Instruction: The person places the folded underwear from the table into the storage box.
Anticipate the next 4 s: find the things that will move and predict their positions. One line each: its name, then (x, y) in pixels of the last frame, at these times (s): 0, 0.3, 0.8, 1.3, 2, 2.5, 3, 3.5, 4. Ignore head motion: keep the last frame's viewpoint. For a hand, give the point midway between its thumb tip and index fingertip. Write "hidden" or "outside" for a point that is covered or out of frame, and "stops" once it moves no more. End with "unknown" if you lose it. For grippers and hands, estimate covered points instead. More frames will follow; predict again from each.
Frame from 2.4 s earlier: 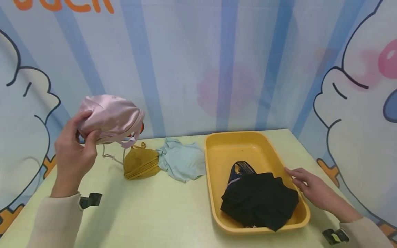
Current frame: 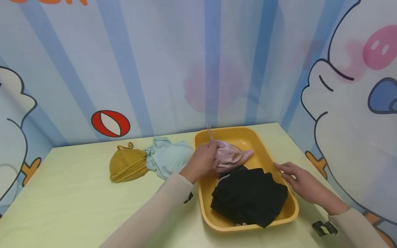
mustard yellow bra: (128, 165) (128, 165) (128, 165) (128, 165) (128, 165) (128, 165) (128, 165) (128, 163) (126, 157)
left hand: (218, 151) (217, 152) (197, 142) (176, 141) (154, 148) (126, 151) (122, 156) (126, 156) (124, 151)

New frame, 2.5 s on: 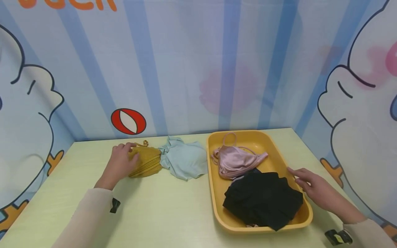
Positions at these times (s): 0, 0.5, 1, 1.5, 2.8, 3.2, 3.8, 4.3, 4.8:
mustard yellow bra: (145, 161) (145, 161) (145, 160) (143, 153) (134, 140) (142, 132) (177, 121) (224, 122) (246, 139)
left hand: (142, 148) (137, 153) (141, 153) (139, 148) (132, 134) (140, 128) (170, 120) (217, 121) (241, 133)

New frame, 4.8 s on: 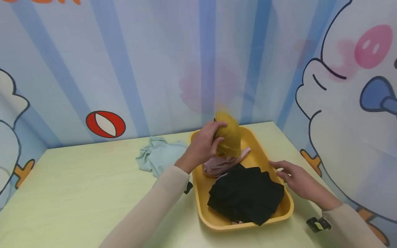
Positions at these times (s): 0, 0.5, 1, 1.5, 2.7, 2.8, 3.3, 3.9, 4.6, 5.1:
mustard yellow bra: (227, 136) (223, 150) (219, 151) stops
light blue bra: (163, 156) (163, 156) (163, 156) (163, 156) (163, 156) (163, 156) (168, 158) (169, 159) (160, 152) (147, 140)
left hand: (222, 131) (209, 145) (207, 148) (186, 141) (163, 152) (164, 152) (167, 151) (169, 148) (156, 141) (144, 133)

